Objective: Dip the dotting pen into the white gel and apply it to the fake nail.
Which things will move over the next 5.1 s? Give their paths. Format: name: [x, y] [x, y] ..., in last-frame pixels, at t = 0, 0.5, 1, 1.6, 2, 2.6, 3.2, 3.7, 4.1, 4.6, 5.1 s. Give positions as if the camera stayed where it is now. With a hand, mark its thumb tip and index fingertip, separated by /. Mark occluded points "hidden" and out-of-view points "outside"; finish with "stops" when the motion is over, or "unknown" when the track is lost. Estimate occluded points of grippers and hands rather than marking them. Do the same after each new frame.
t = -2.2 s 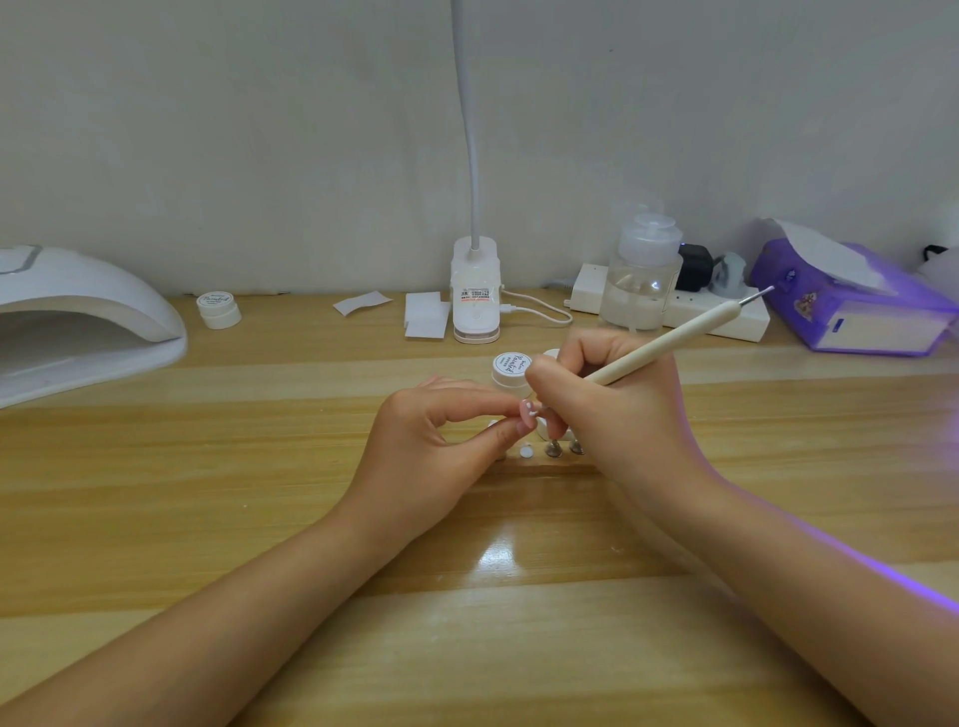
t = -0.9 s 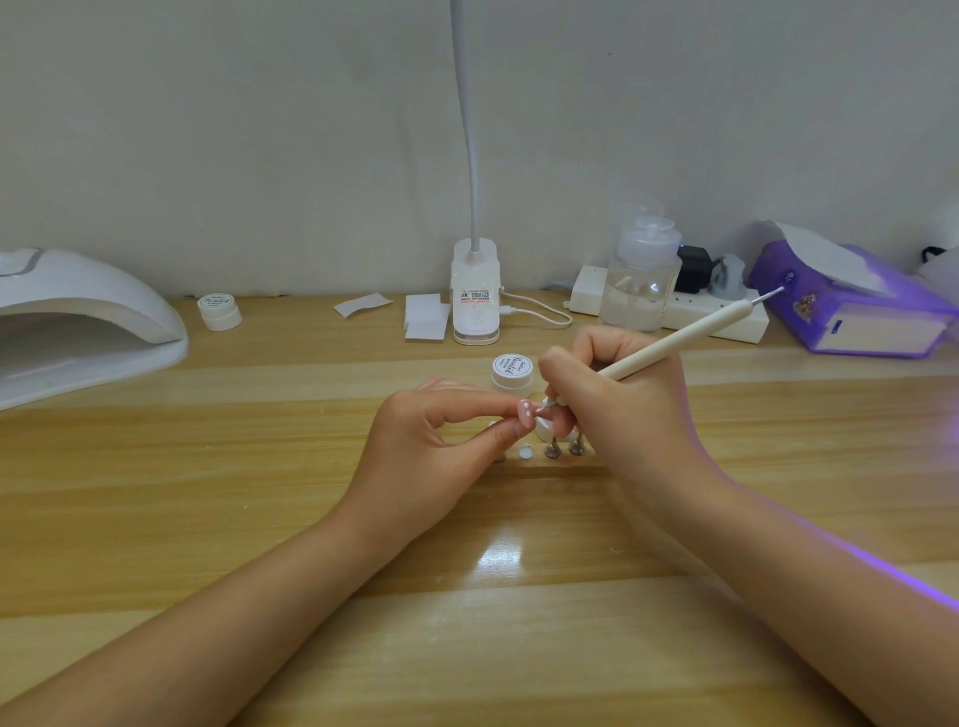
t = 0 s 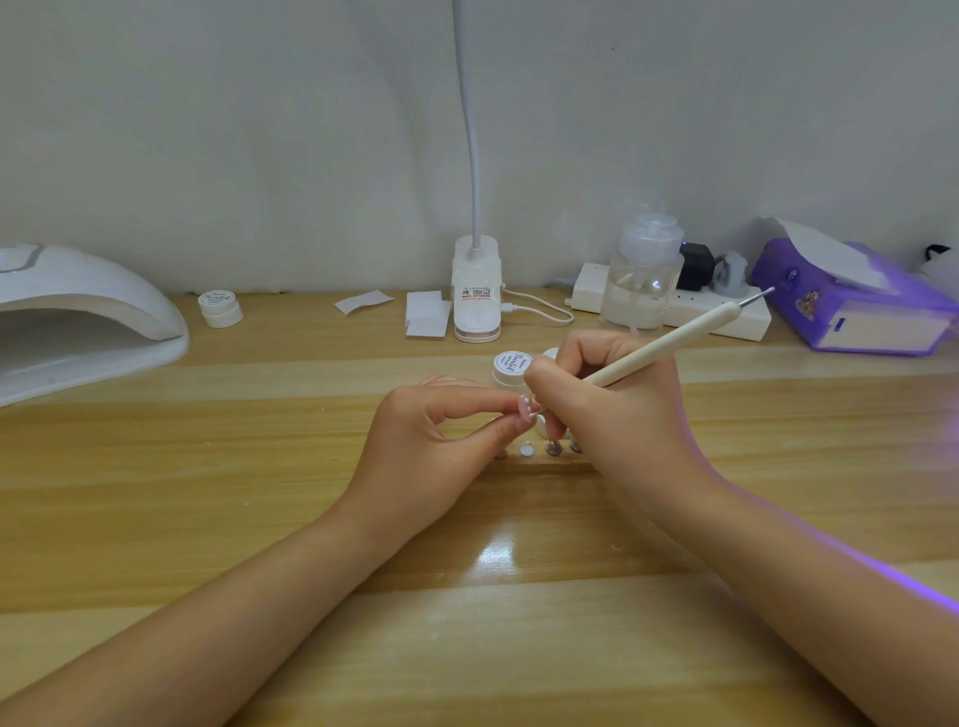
cream dotting pen: [653, 351] [654, 350] [654, 350] [652, 352] [652, 350] [651, 352] [650, 352] [731, 330] [735, 337] [734, 342] [718, 359]
pink fake nail on metal holder: [524, 408] [525, 407] [526, 407] [524, 407] [524, 406] [523, 407] [524, 407] [524, 410] [536, 423] [543, 429] [546, 436]
left hand: [538, 415]/[548, 391] [538, 417]/[548, 392] [538, 417]/[548, 390] [536, 416]/[547, 387] [536, 418]/[547, 389] [536, 416]/[547, 387] [540, 417]/[554, 393] [538, 416]/[539, 405] [545, 426]/[554, 422] [546, 439]/[556, 389] [547, 447]/[560, 402]
right hand: [524, 377]/[555, 415] [524, 376]/[555, 415] [526, 377]/[558, 415] [526, 378]/[552, 418] [526, 376]/[552, 414] [524, 381]/[546, 419] [526, 376]/[548, 416] [602, 290]/[614, 349] [615, 296]/[611, 356] [622, 301]/[612, 358] [608, 322]/[612, 376]

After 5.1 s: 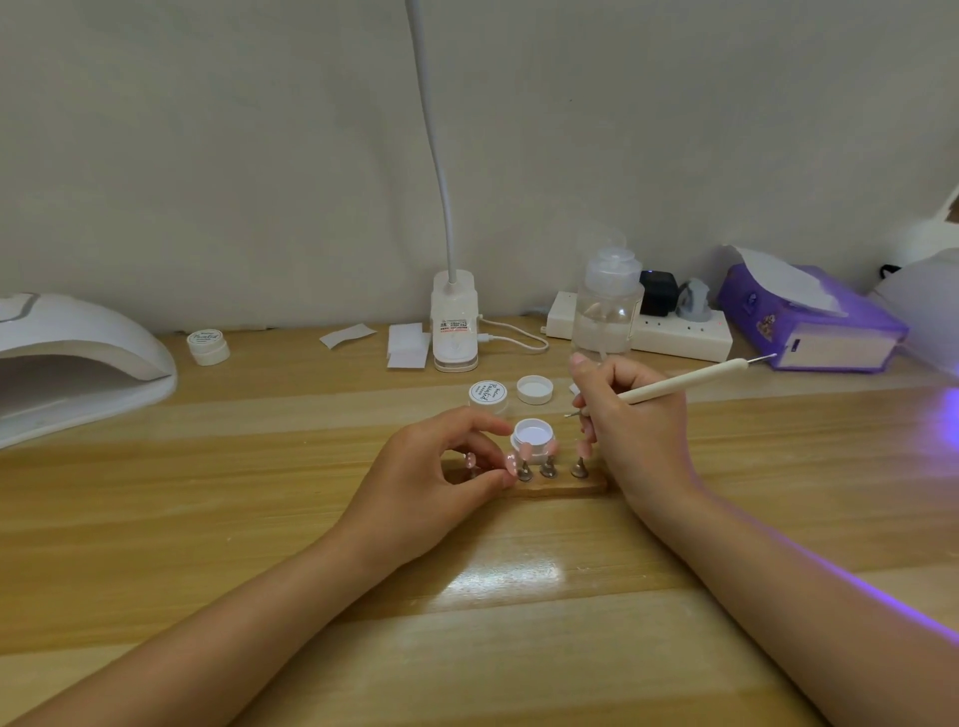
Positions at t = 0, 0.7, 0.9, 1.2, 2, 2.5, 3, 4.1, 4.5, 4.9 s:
cream dotting pen: [671, 385] [657, 393] [660, 391] [659, 391] [644, 400] [602, 363] [585, 374] [615, 370] [640, 352] [624, 363]
pink fake nail on metal holder: [524, 459] [524, 459] [524, 459] [526, 455] [529, 464] [505, 418] stops
left hand: [516, 474]/[524, 431] [513, 476]/[525, 424] [539, 489]/[536, 446] [544, 479]/[540, 463] [533, 469]/[540, 472] [524, 430]/[524, 423] [516, 428]/[525, 402] stops
right hand: [570, 353]/[577, 403] [552, 358]/[574, 411] [557, 354]/[573, 406] [558, 356]/[575, 405] [555, 348]/[546, 388] [510, 356]/[557, 397] [495, 376]/[548, 413] [525, 343]/[554, 396] [517, 328]/[556, 368] [506, 357]/[542, 391]

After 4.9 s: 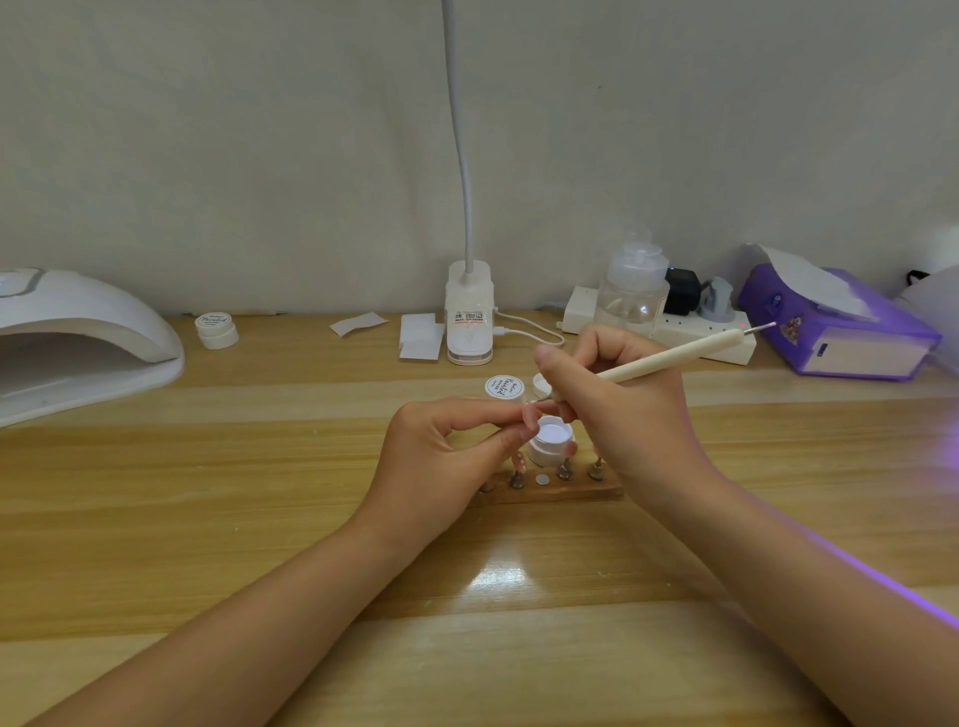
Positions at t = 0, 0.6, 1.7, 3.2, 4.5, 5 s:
right hand: [530, 351]/[569, 388] [539, 368]/[567, 396] [539, 367]/[566, 396] [541, 363]/[570, 389] [538, 370]/[569, 404] [536, 372]/[570, 403]

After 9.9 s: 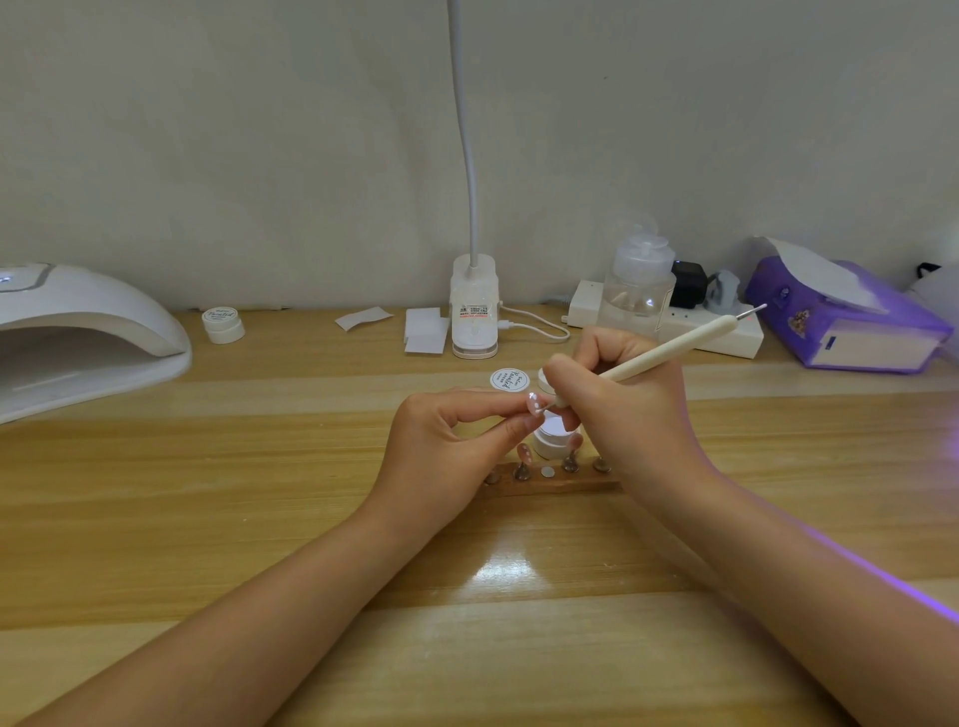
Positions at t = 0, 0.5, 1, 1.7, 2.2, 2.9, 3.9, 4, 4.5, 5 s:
cream dotting pen: [653, 358] [655, 358] [711, 381] [625, 427] [673, 442] [650, 488] [649, 474] [646, 478] [640, 490] [649, 484]
pink fake nail on metal holder: [533, 403] [534, 403] [530, 399] [528, 388] [577, 387] [553, 443] [540, 452] stops
pink fake nail on metal holder: [572, 453] [572, 453] [572, 453] [572, 453] [572, 453] [572, 453] [572, 453] [572, 453] [568, 450] [574, 431]
wooden nail display base: [548, 478] [548, 478] [548, 478] [548, 478] [548, 478] [552, 483] [538, 477] [539, 477] [539, 479] [537, 460]
left hand: [547, 416]/[557, 389] [545, 415]/[552, 382] [538, 415]/[547, 398] [544, 415]/[553, 391] [570, 487]/[564, 401] [547, 489]/[547, 435] [535, 484]/[534, 436] [533, 484]/[533, 435] [537, 483]/[536, 436] [574, 470]/[571, 407]
right hand: [542, 367]/[572, 400] [545, 365]/[575, 396] [615, 285]/[572, 351] [515, 402]/[554, 372] [561, 399]/[604, 374] [540, 456]/[570, 431] [553, 450]/[588, 428] [551, 451]/[585, 431] [552, 458]/[575, 440] [553, 439]/[586, 415]

